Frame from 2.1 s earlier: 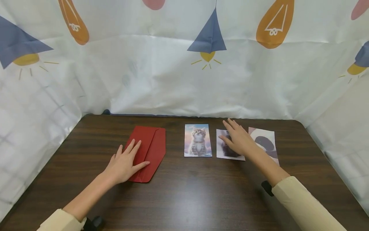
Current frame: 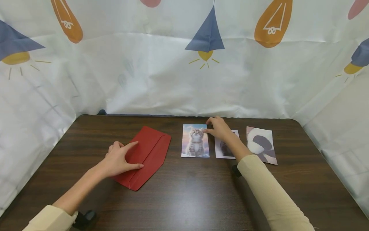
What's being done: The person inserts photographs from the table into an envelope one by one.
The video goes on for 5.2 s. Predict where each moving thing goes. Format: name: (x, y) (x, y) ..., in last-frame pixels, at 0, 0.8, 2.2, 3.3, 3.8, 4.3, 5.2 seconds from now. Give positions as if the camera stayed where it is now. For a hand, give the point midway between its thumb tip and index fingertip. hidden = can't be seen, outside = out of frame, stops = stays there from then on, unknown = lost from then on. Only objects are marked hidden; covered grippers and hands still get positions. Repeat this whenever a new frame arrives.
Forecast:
red envelope: (144, 157) (144, 158) (146, 153) (149, 147) (155, 143) (160, 141) (169, 139)
left hand: (132, 156) (132, 155) (131, 154) (136, 148) (141, 144) (145, 143) (156, 141)
right hand: (199, 128) (202, 126) (205, 124) (207, 124) (209, 124) stops

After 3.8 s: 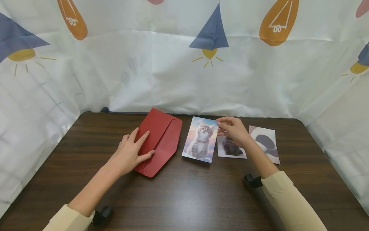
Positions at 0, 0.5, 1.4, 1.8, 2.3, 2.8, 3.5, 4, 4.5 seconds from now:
red envelope: (158, 141) (163, 139) (172, 137) (176, 137) (179, 136) (184, 135) (189, 134) (191, 133) (193, 134)
left hand: (144, 142) (148, 141) (159, 139) (162, 139) (166, 137) (171, 136) (177, 136) (180, 136) (181, 136)

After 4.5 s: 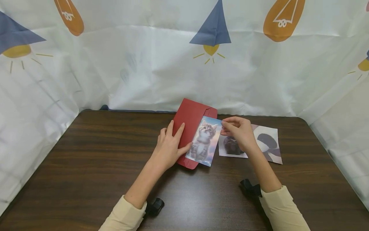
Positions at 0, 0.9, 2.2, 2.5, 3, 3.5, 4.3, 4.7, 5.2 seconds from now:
red envelope: (193, 133) (194, 133) (197, 134) (198, 135) (199, 136) (200, 136) (200, 137) (198, 136) (196, 136)
tabby kitten photo with pastel background: (202, 141) (199, 142) (199, 144) (199, 145) (200, 145) (200, 147) (199, 147) (198, 146) (195, 146)
left hand: (181, 135) (181, 135) (184, 137) (185, 137) (187, 138) (188, 139) (188, 139) (186, 138) (183, 138)
right hand: (218, 122) (215, 124) (209, 126) (208, 126) (206, 127) (205, 127) (204, 127) (207, 125) (215, 120)

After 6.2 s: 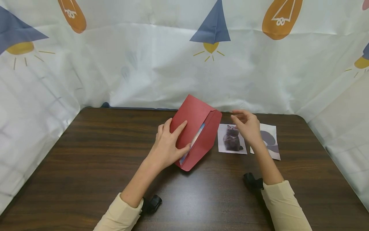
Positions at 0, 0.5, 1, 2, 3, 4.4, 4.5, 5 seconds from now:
right hand: (228, 114) (231, 115) (233, 117) (235, 123) (236, 128) (237, 125) stops

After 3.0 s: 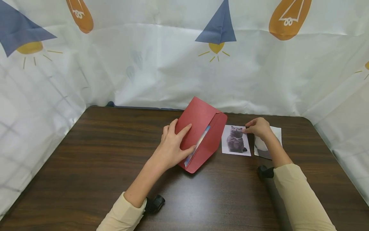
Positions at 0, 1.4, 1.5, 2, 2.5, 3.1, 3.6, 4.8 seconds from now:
right hand: (241, 129) (241, 126) (242, 125) (243, 125) (244, 124) stops

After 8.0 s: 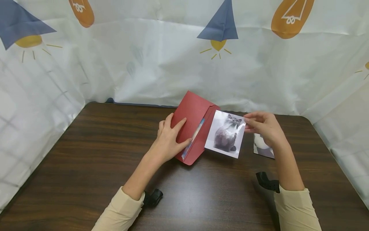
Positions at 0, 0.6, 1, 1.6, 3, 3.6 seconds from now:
tabby kitten photo with pastel background: (194, 138) (196, 139) (195, 141) (189, 155) stops
gray cat photo with white background: (225, 133) (221, 136) (219, 137) (215, 136) (207, 136) (205, 136)
right hand: (240, 119) (236, 120) (234, 121) (230, 122) (222, 123) (220, 124)

